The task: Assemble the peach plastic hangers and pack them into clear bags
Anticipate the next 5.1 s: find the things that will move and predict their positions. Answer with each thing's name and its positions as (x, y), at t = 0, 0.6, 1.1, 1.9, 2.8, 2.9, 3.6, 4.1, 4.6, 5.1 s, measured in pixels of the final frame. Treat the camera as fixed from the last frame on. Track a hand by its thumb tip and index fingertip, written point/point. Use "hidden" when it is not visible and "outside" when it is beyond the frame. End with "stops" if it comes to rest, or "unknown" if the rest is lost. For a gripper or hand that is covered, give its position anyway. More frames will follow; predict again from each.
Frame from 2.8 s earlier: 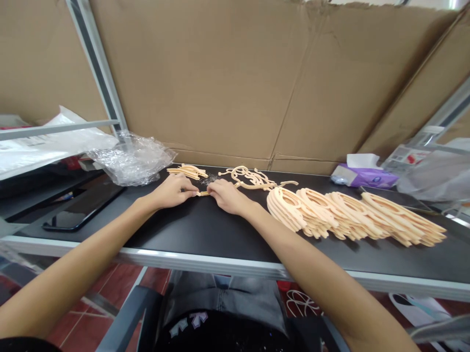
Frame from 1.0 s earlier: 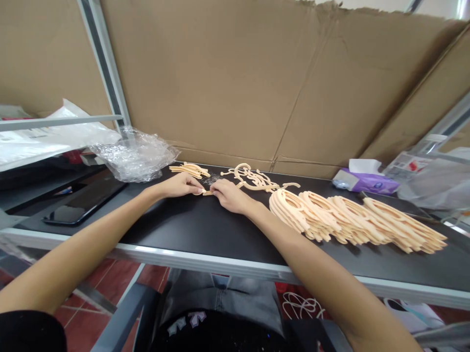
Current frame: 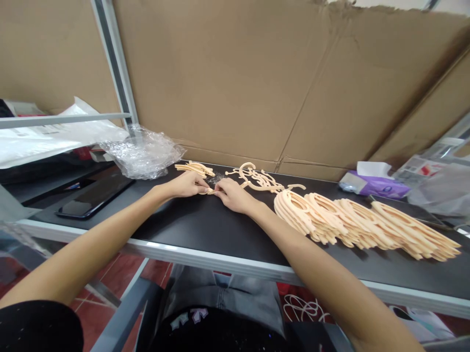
peach folding plastic hanger: (246, 183) (246, 183) (246, 183) (247, 184) (247, 183) (248, 183) (251, 174) (219, 131) (229, 147) (225, 148)
left hand: (208, 192)/(200, 196) (206, 193)/(201, 198) (205, 193)/(202, 198) (206, 192)/(202, 197) (205, 189)/(205, 196) (206, 189)/(206, 196) (210, 184)/(214, 181) (188, 159)/(190, 160) (192, 164)/(194, 164) (192, 166)/(193, 164)
right hand: (215, 192)/(216, 196) (216, 192)/(217, 195) (216, 192)/(216, 196) (216, 193)/(217, 196) (218, 191)/(218, 194) (218, 190)/(218, 193) (217, 183)/(214, 187) (221, 174)/(218, 173) (265, 165)/(259, 167) (264, 162)/(260, 163)

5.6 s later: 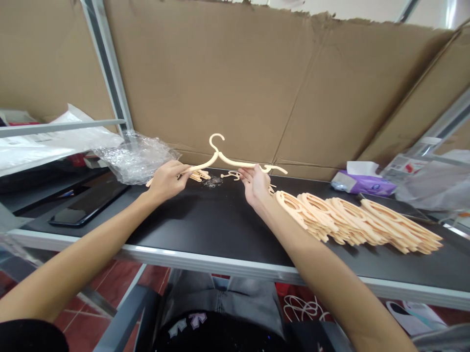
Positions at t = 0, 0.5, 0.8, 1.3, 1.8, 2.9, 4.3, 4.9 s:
peach folding plastic hanger: (218, 155) (221, 157) (216, 151) (220, 160) (220, 157) (222, 161) (210, 185) (209, 197)
left hand: (191, 171)/(192, 170) (193, 173)/(197, 171) (189, 170)/(191, 172) (190, 172)/(193, 170) (189, 169)/(190, 164) (192, 170)/(185, 161) (190, 194)/(194, 196) (189, 204)/(195, 203)
right hand: (256, 166)/(254, 166) (260, 164)/(257, 166) (265, 166)/(262, 163) (249, 167)/(244, 163) (235, 173)/(235, 171) (239, 174)/(239, 171) (225, 196)/(227, 198) (222, 211)/(220, 210)

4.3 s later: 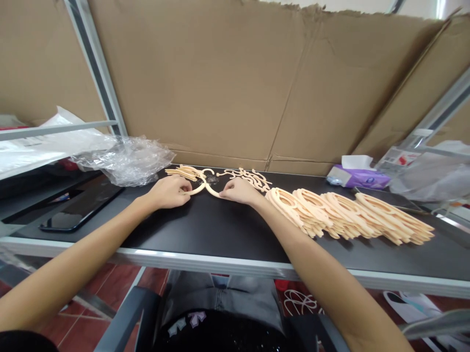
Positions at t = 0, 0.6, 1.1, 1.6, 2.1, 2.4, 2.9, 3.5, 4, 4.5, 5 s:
peach folding plastic hanger: (206, 185) (205, 196) (198, 204) (202, 200) (206, 201) (205, 202) (203, 199) (206, 202) (229, 205) (252, 208) (248, 212)
left hand: (185, 194)/(190, 196) (185, 204)/(191, 204) (185, 198)/(189, 200) (204, 212)/(197, 200) (199, 210)/(200, 196) (198, 210)/(201, 196) (193, 207)/(199, 192) (192, 206)/(200, 193) (206, 207)/(208, 210) (238, 207)/(246, 207) (180, 177)/(189, 167)
right hand: (220, 195)/(223, 197) (218, 211)/(216, 209) (219, 215)/(209, 213) (210, 209)/(208, 202) (219, 190)/(213, 188) (215, 192)/(211, 192) (212, 212)/(207, 190) (206, 199)/(218, 195) (182, 210)/(190, 214) (155, 259)/(184, 247) (165, 239)/(186, 239)

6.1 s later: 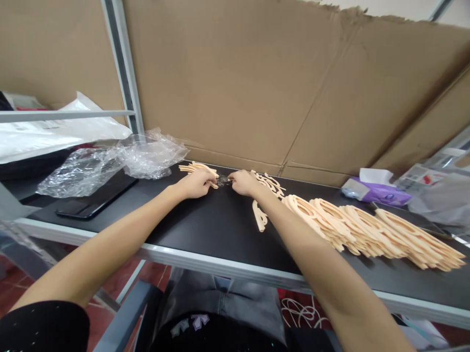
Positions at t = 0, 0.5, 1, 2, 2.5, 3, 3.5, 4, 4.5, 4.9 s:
peach hanger hook piece: hidden (233, 190) (233, 190) (234, 190) (237, 191) (232, 196) (212, 203) (214, 205) (223, 197) (219, 179)
peach hanger arm piece: (210, 183) (211, 183) (205, 180) (205, 180) (208, 182) (209, 189) (213, 186) (223, 189) stops
crumpled clear plastic bag: (81, 172) (81, 172) (100, 163) (151, 149) (150, 153) stops
left hand: (208, 184)/(216, 187) (203, 176)/(212, 174) (109, 173)/(88, 164) (167, 154)/(164, 142) (205, 185)/(219, 180) (210, 188)/(212, 189) (205, 188)/(212, 191) (211, 199)/(219, 203) (212, 194)/(215, 196) (208, 183)/(210, 187)
right hand: (236, 182)/(229, 182) (236, 185)/(231, 186) (234, 187)/(232, 187) (236, 186)/(232, 186) (244, 187)/(232, 181) (239, 192)/(223, 188) (221, 190)/(212, 187) (228, 187)/(227, 192) stops

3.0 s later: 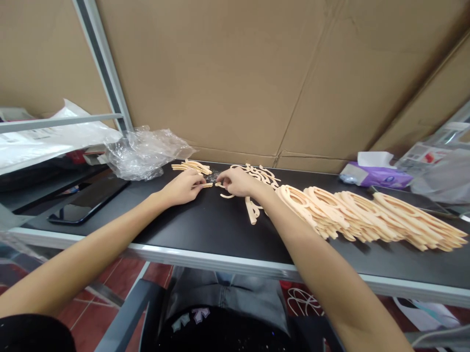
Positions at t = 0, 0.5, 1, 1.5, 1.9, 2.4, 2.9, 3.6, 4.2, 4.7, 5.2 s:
peach hanger hook piece: (225, 192) (205, 200) (207, 202) (215, 193) (210, 176) (199, 178) (198, 176) (196, 177) (197, 177) (197, 183) (198, 185)
peach hanger arm piece: (203, 186) (206, 183) (216, 185) (219, 185) (216, 185) (214, 186) (211, 182) (211, 178) (214, 182) stops
left hand: (202, 185)/(205, 186) (197, 185)/(204, 188) (202, 196)/(211, 200) (204, 191)/(207, 193) (199, 181)/(202, 184) (203, 187)/(201, 187) (202, 187)/(202, 187) (198, 183)/(202, 184) (200, 182)/(203, 183) (202, 184)/(204, 184) (200, 184)/(205, 187)
right hand: (231, 187)/(216, 184) (212, 187)/(204, 184) (219, 183)/(220, 187) (224, 185)/(221, 186) (220, 184)/(219, 187) (218, 184)/(212, 186) (214, 181)/(210, 184) (214, 178)/(212, 179) (217, 180)/(215, 186) stops

